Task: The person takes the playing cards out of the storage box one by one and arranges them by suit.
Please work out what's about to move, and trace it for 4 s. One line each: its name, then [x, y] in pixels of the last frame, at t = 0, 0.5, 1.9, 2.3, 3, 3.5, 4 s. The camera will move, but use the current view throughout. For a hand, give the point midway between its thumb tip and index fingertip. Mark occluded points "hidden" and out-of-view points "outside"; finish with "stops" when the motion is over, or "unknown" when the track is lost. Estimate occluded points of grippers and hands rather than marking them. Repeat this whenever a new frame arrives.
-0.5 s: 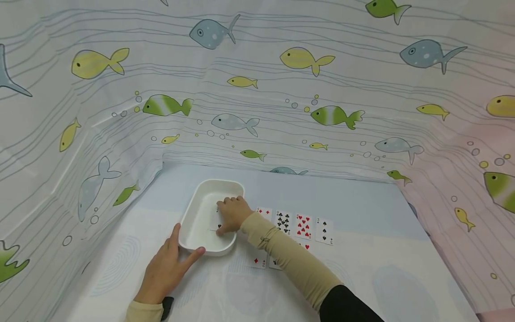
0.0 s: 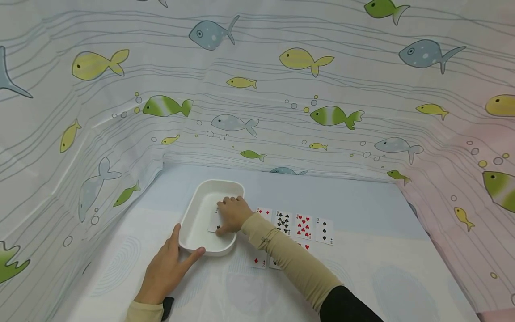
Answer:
two of spades playing card: [218, 220] [216, 220] [230, 217] [246, 221] [284, 224] [311, 231] [324, 255]
right hand: [212, 220] [209, 218] [222, 216] [237, 221] [279, 224] [304, 233] [318, 255]

